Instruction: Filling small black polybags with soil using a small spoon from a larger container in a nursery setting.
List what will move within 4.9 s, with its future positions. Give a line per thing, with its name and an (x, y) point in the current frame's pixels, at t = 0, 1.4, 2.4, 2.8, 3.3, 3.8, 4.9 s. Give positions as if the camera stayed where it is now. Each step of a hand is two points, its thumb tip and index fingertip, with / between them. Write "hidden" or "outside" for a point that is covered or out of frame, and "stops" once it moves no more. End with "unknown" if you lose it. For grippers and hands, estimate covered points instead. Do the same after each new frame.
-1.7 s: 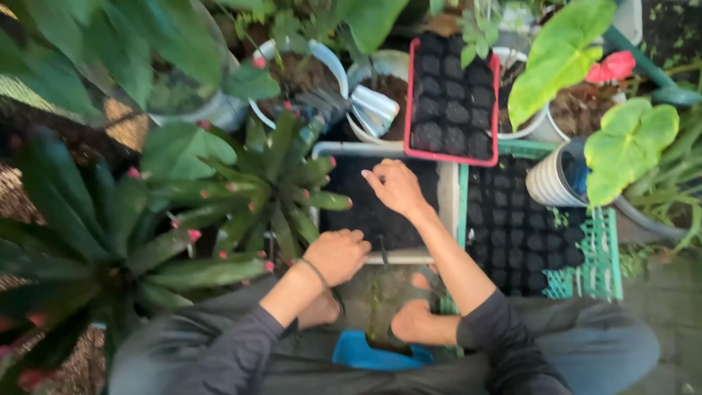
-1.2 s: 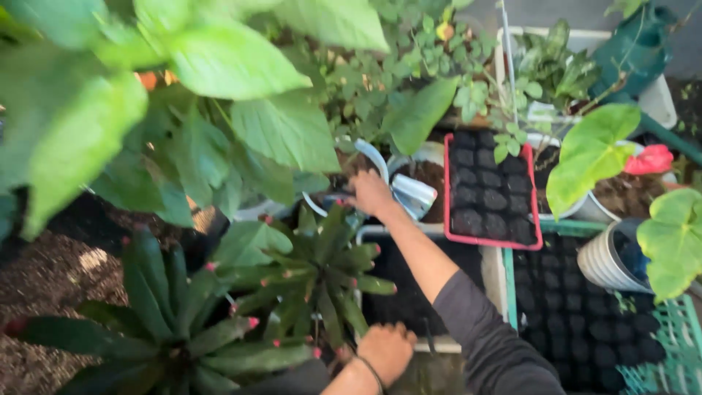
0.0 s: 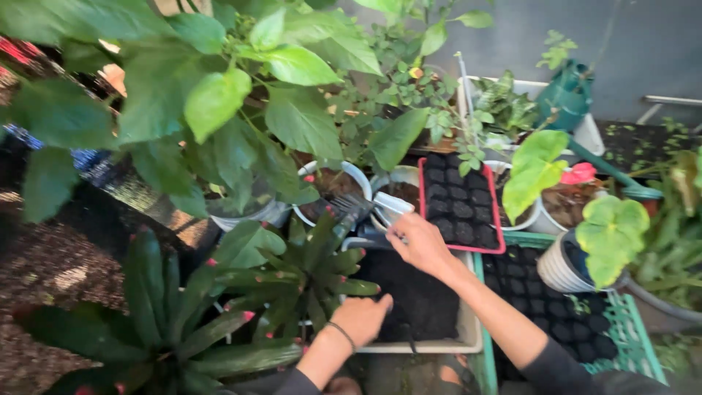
small black polybag: (393, 228) (423, 261) (406, 262) (401, 269) (407, 280) (410, 276) (417, 281)
left hand: (380, 313)/(381, 306) (398, 259)/(410, 252) (393, 283)/(386, 275) (388, 287)/(379, 279) (387, 286)/(386, 279) (381, 274)/(392, 269) (390, 281)/(396, 292)
right hand: (393, 239)/(394, 234) (444, 248)/(436, 245) (421, 266)/(428, 261) (421, 279)/(424, 276) (424, 275)/(421, 272) (426, 273)/(430, 277) (432, 269)/(433, 281)

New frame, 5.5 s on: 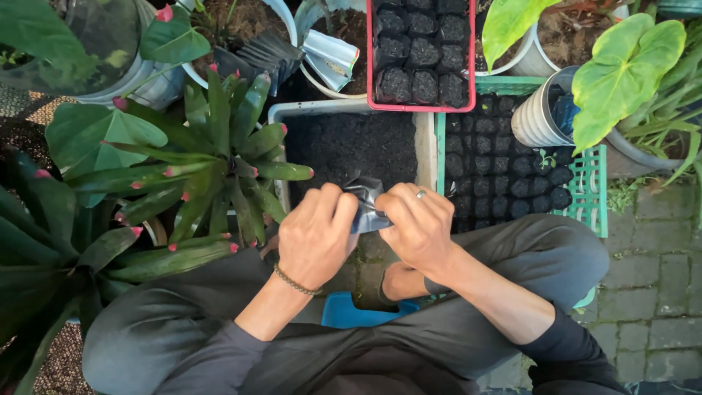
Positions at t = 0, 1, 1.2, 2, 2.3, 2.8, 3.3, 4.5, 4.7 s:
small black polybag: (366, 206) (383, 205) (373, 211) (374, 177) (378, 180) (376, 185) (380, 182) (379, 188) (377, 194)
left hand: (343, 199)/(346, 210) (335, 208)/(350, 187) (333, 203)/(347, 174) (343, 197)/(345, 196) (341, 200)/(346, 203) (349, 200)/(347, 200) (345, 199)/(347, 199) (345, 201)/(349, 196) (347, 203)/(347, 205)
right hand: (387, 188)/(374, 207) (394, 179)/(393, 184) (385, 181)/(377, 195) (409, 181)/(385, 184) (389, 191)/(376, 191) (390, 195)/(388, 217) (387, 190)/(379, 209) (392, 198)/(374, 199) (389, 199)/(364, 193)

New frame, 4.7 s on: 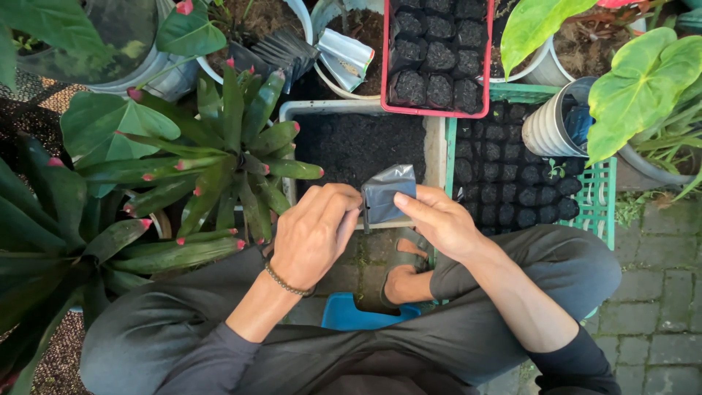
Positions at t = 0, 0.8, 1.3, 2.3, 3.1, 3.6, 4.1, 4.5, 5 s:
small black polybag: (388, 194) (383, 193) (389, 196) (376, 202) (394, 185) (389, 187) (384, 186) (380, 189) (378, 193)
left hand: (359, 202)/(359, 204) (342, 193)/(351, 192) (358, 202)/(354, 201) (345, 199)/(339, 202) (357, 197)/(356, 193) (352, 197)/(351, 200) (347, 203)/(345, 205) stops
right hand: (400, 200)/(375, 193) (400, 206)/(376, 211) (381, 218)/(372, 205) (358, 227)/(393, 230) (386, 200)/(383, 195) (388, 195)/(379, 194) (391, 191)/(375, 191) (392, 189)/(376, 181) (379, 206)/(365, 198)

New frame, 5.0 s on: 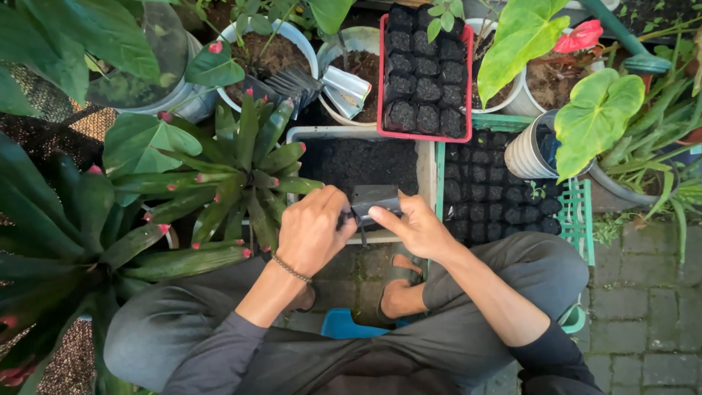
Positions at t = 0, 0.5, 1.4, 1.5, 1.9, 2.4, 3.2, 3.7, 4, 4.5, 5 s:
small black polybag: (374, 204) (369, 206) (386, 205) (386, 203) (362, 227) (361, 222) (360, 222) (358, 221) (360, 221) (354, 218) (353, 252)
small metal spoon: (363, 235) (363, 235) (363, 235) (363, 235) hidden hidden hidden hidden hidden hidden (371, 222)
left hand: (346, 218)/(341, 213) (343, 220)/(339, 212) (355, 203)/(356, 199) (356, 206)/(352, 190) (356, 238)/(360, 187) (356, 234)/(361, 190) (353, 232)/(359, 193) (353, 233)/(359, 191) (352, 241)/(361, 190) (360, 240)/(363, 188) (350, 278)/(365, 228)
right hand: (375, 215)/(363, 208) (368, 225)/(356, 209) (376, 223)/(370, 214) (380, 217)/(372, 210) (375, 230)/(377, 233) (373, 242)/(377, 232) (358, 244)/(366, 226) (361, 247)/(358, 230) (357, 254)/(360, 236) (384, 234)/(385, 224) (380, 223)/(379, 215)

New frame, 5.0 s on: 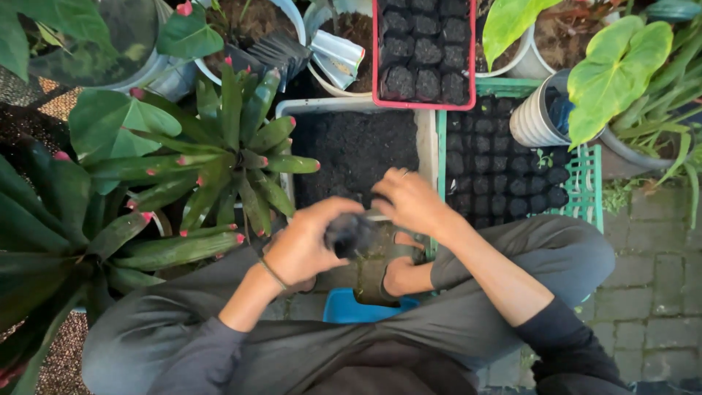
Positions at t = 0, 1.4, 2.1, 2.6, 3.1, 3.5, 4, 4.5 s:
small black polybag: (349, 235) (384, 303) (384, 301) (384, 296) (366, 256) (312, 182) (326, 186) (332, 203)
small metal spoon: (370, 201) (380, 159) (386, 153) (378, 170) (377, 150) (420, 119) (406, 165) (349, 198)
left hand: (347, 262)/(361, 210) (362, 317)/(387, 272) (359, 316)/(385, 270) (361, 312)/(386, 269) (357, 266)/(374, 221) (323, 208)/(309, 161) (330, 215)/(318, 165) (342, 228)/(340, 172)
right hand: (378, 202)/(378, 193) (386, 162)/(382, 158) (396, 148)/(389, 146) (387, 167)/(378, 167) (408, 141)/(393, 144) (474, 103)/(446, 106) (450, 145)/(429, 154) (373, 212)/(358, 214)

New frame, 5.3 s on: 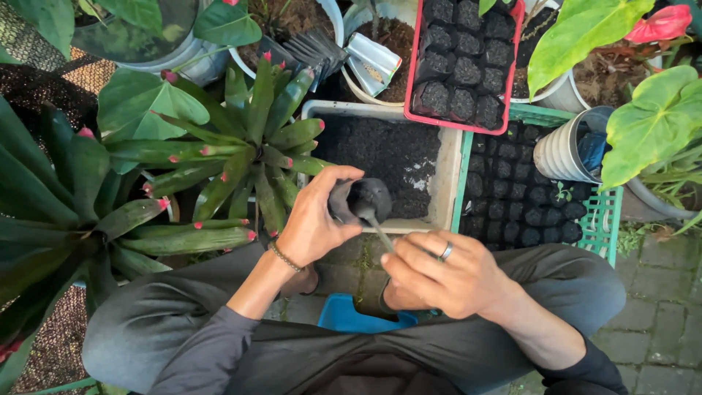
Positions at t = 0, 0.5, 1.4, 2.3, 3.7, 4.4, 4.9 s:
small black polybag: (361, 202) (363, 214) (367, 215) (378, 222) (363, 217) (363, 221) (367, 226)
small metal spoon: (382, 235) (398, 232) hidden (414, 210) (404, 230) (413, 240) (407, 233)
left hand: (357, 228)/(361, 172) (377, 236)/(375, 180) (379, 235)/(374, 180) (368, 249)/(380, 194) (374, 239)/(359, 189) (374, 231)/(371, 188) (376, 237)/(384, 193)
right hand: (388, 275)/(388, 259) (409, 263)/(407, 257) (440, 197)/(424, 198) (419, 210)/(399, 194) (415, 240)/(405, 237) (417, 257)/(424, 246) (420, 238)/(415, 238)

